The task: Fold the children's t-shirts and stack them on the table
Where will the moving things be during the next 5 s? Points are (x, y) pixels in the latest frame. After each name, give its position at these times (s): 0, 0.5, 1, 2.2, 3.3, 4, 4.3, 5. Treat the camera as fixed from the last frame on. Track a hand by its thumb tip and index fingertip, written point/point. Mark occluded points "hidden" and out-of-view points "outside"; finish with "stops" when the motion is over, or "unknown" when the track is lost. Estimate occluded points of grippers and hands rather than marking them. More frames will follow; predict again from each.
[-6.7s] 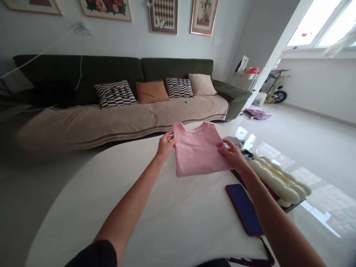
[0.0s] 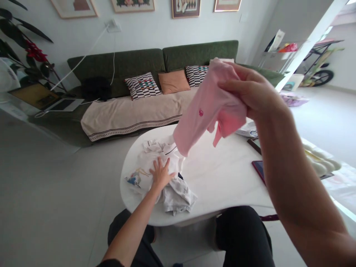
pink t-shirt: (214, 104) (254, 148) (204, 145) (200, 155) (209, 158) (213, 172) (213, 166) (213, 162)
white t-shirt with blue and yellow print: (142, 177) (123, 179) (132, 175) (140, 170) (179, 148) stops
left hand: (175, 173)/(168, 160) (151, 172)/(148, 164) (171, 160)/(168, 153) (153, 148)/(152, 151) (188, 172)/(188, 173) (183, 186)/(183, 185) (179, 147)/(180, 144) (174, 136)/(172, 136)
right hand: (218, 83)/(217, 71) (248, 99)/(248, 100) (211, 111)/(208, 104) (218, 154)/(211, 148) (235, 179)/(236, 178) (216, 216)/(205, 193) (222, 211)/(211, 187) (216, 198)/(205, 185)

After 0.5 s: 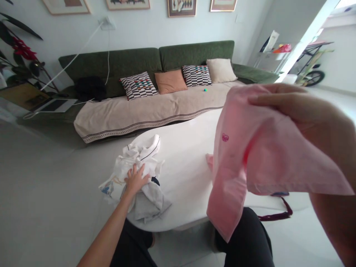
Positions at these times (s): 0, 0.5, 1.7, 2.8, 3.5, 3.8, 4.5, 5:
pink t-shirt: (256, 152) (202, 147) (198, 156) (207, 159) (211, 174) (212, 168) (211, 164) (210, 168)
white t-shirt with blue and yellow print: (118, 184) (127, 180) (136, 175) (177, 151) stops
left hand: (148, 175)/(144, 167) (169, 163)/(165, 156) (150, 150)/(149, 153) (186, 174)/(186, 175) (181, 189)/(181, 188) (177, 148)/(177, 145) (172, 138)/(169, 137) (167, 144)/(163, 143)
right hand: (249, 100)/(249, 101) (209, 112)/(206, 104) (216, 155)/(209, 149) (234, 180)/(234, 180) (216, 219)/(203, 195) (221, 214)/(210, 189) (216, 200)/(204, 187) (198, 214)/(194, 213)

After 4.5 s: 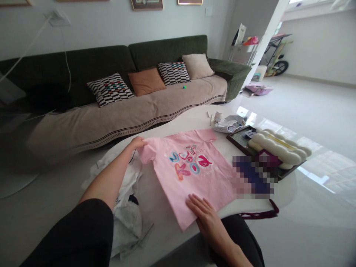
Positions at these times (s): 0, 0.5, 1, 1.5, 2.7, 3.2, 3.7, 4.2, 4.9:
pink t-shirt: (192, 172) (191, 176) (198, 175) (199, 175) (198, 177) (198, 176) (200, 171) (190, 179) (188, 181)
left hand: (147, 147)/(143, 147) (141, 156)/(136, 156) (171, 137)/(170, 138) (167, 138)/(167, 134) (158, 146)/(158, 147) (159, 145)/(157, 143) (173, 153)/(169, 146) (172, 159)/(169, 150) (185, 151)/(180, 144)
right hand: (198, 220)/(184, 205) (181, 239)/(176, 240) (203, 221)/(203, 220) (203, 217)/(204, 216) (180, 142)/(178, 142) (181, 148)/(178, 145) (178, 207)/(176, 187) (168, 224)/(168, 200) (227, 189)/(229, 184)

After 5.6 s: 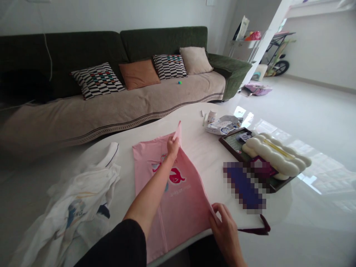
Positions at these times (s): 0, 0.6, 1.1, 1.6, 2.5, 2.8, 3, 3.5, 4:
pink t-shirt: (170, 191) (161, 194) (159, 194) (158, 196) (158, 193) (156, 194) (156, 195) (157, 193) (159, 209)
left hand: (176, 140)/(176, 140) (150, 153)/(144, 145) (170, 150)/(169, 141) (168, 147)/(165, 137) (143, 151)/(142, 149) (142, 151)/(139, 146) (150, 149)/(146, 142) (171, 191)/(171, 171) outside/(173, 266)
right hand: (211, 214)/(210, 217) (198, 240)/(180, 222) (185, 220)/(177, 204) (178, 236)/(176, 212) (167, 233)/(168, 237) (173, 220)/(169, 203) (172, 221)/(169, 202) (183, 255)/(177, 217) outside/(184, 258)

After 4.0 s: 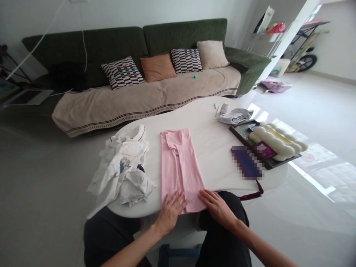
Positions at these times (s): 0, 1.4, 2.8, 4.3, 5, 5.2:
pink t-shirt: (180, 169) (179, 153) (183, 153) (190, 150) (194, 156) (193, 152)
left hand: (176, 212)/(190, 200) (189, 143)/(192, 138) (169, 141)/(168, 140) (181, 161)/(179, 151) (187, 149)/(182, 138) (186, 149)/(182, 138)
right hand: (207, 204)/(197, 198) (196, 158)/(196, 157) (192, 138)/(193, 138) (193, 160)/(193, 152) (198, 145)/(205, 137) (193, 153)/(200, 141)

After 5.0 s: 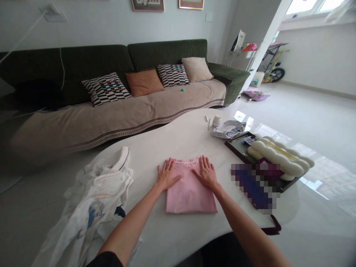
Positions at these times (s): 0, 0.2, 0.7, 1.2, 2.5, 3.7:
pink t-shirt: (190, 187) (188, 184) (192, 163) (195, 135) (189, 138) (189, 138)
white t-shirt with blue and yellow print: (92, 211) (92, 211) (92, 211) (92, 211) (70, 222) (145, 177)
left hand: (181, 175)/(174, 160) (180, 175)/(174, 160) (190, 188)/(191, 177) (195, 155)/(195, 148) (73, 203)/(88, 194) unknown
right hand: (193, 167)/(201, 156) (189, 180)/(196, 163) (193, 182)/(192, 169) (206, 147)/(200, 141) (132, 221)/(129, 203) (203, 150)/(200, 144)

